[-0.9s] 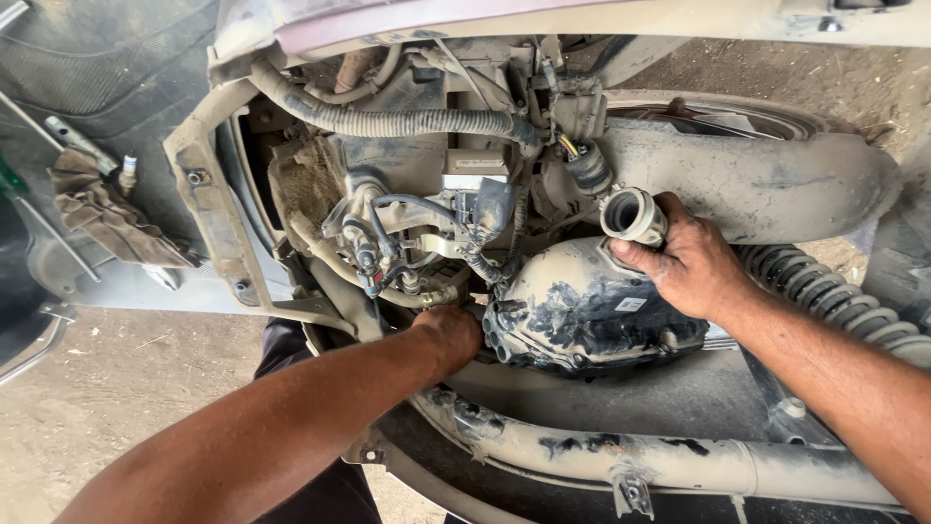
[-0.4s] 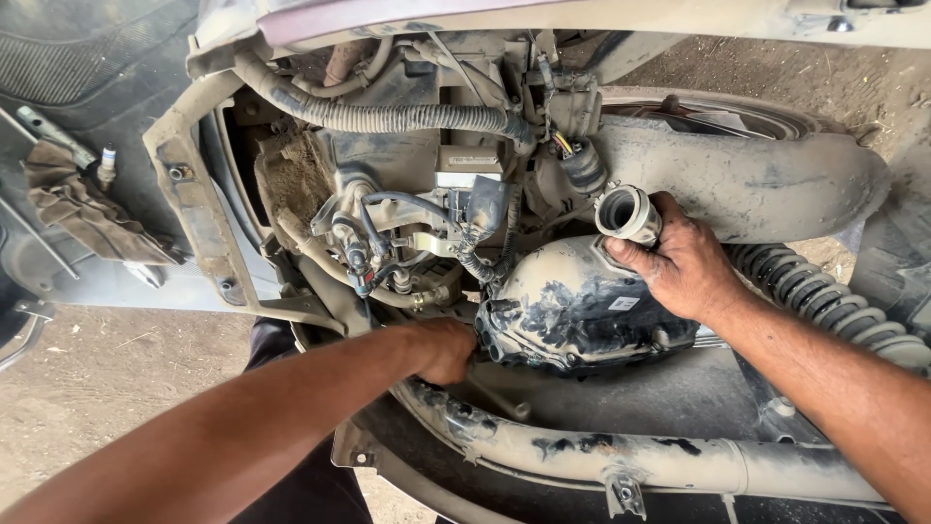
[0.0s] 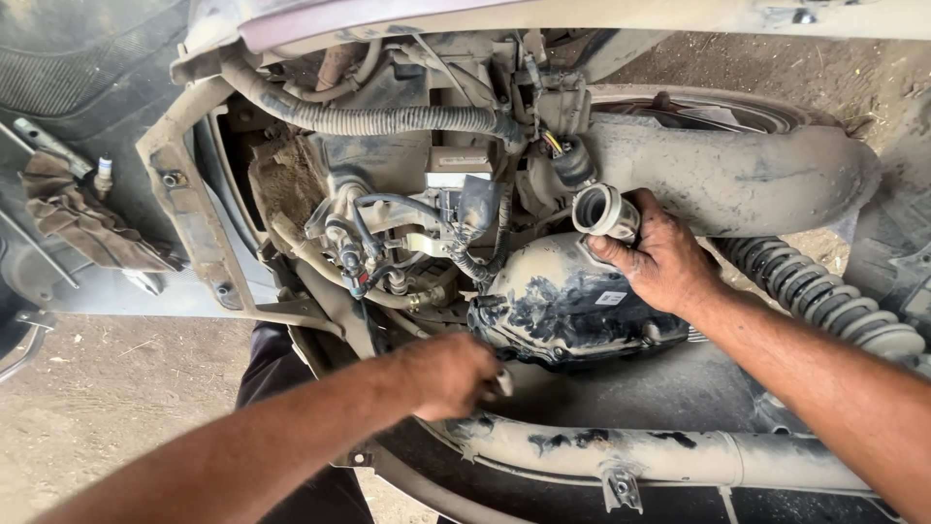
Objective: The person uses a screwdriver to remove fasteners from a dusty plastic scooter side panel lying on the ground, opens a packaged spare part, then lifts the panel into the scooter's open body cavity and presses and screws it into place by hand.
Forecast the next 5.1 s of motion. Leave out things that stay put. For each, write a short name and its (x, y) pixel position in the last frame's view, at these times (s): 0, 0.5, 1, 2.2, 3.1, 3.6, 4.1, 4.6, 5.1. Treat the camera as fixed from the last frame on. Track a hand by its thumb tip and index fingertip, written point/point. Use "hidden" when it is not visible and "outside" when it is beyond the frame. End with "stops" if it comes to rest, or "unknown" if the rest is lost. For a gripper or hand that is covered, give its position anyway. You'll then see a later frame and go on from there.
dusty black air filter box: (575, 301) (577, 307) (577, 305) (553, 300) (565, 300) (563, 295) (547, 289) (559, 291) (568, 290)
thin cable with metal clamp: (502, 381) (509, 383) (511, 391) (520, 393) hidden hidden hidden hidden hidden
left hand: (472, 401)/(485, 392) (518, 406)/(477, 425) (522, 408)/(480, 437) (527, 406)/(501, 424) (542, 408)/(521, 406) (545, 401)/(525, 398) (540, 399)/(520, 403) (552, 404)/(530, 404) (546, 397)/(529, 405)
right hand: (591, 242)/(613, 215) (598, 247)/(614, 219) (591, 234)/(623, 216) (518, 243)/(555, 215) (503, 210)/(543, 195) (497, 205)/(539, 203) (539, 279)/(567, 222) (592, 373)/(528, 313) (594, 378)/(535, 315)

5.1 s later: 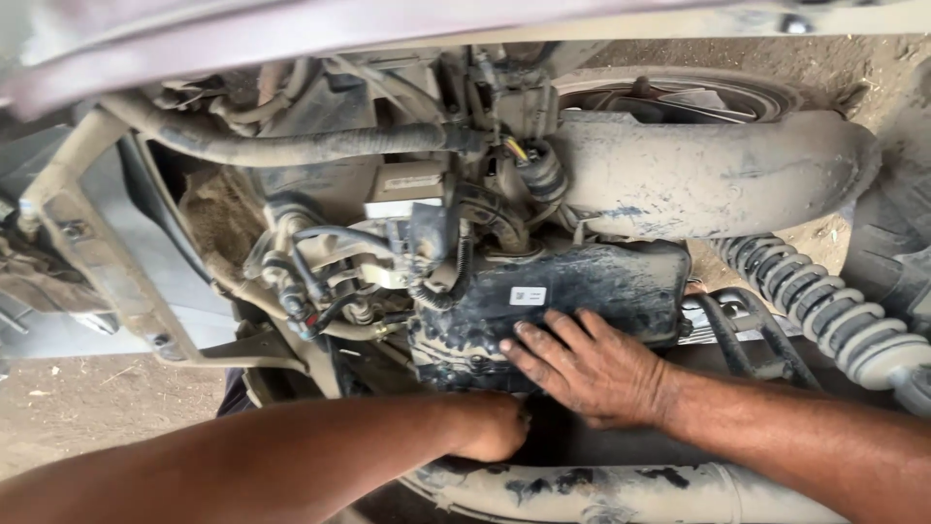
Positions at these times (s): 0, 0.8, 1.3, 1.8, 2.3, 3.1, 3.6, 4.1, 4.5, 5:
dusty black air filter box: (545, 309) (557, 314) (556, 312) (564, 313) stops
left hand: (528, 424)/(512, 431) (521, 436)/(484, 414) (524, 432)/(483, 417) (530, 430)/(493, 419) (521, 430)/(506, 433) (531, 419)/(514, 418) (510, 434)/(479, 424) (519, 431)/(492, 432) (527, 417)/(503, 424) (524, 417)/(498, 421)
right hand: (578, 401)/(509, 341) (580, 432)/(502, 336) (580, 427)/(498, 338) stops

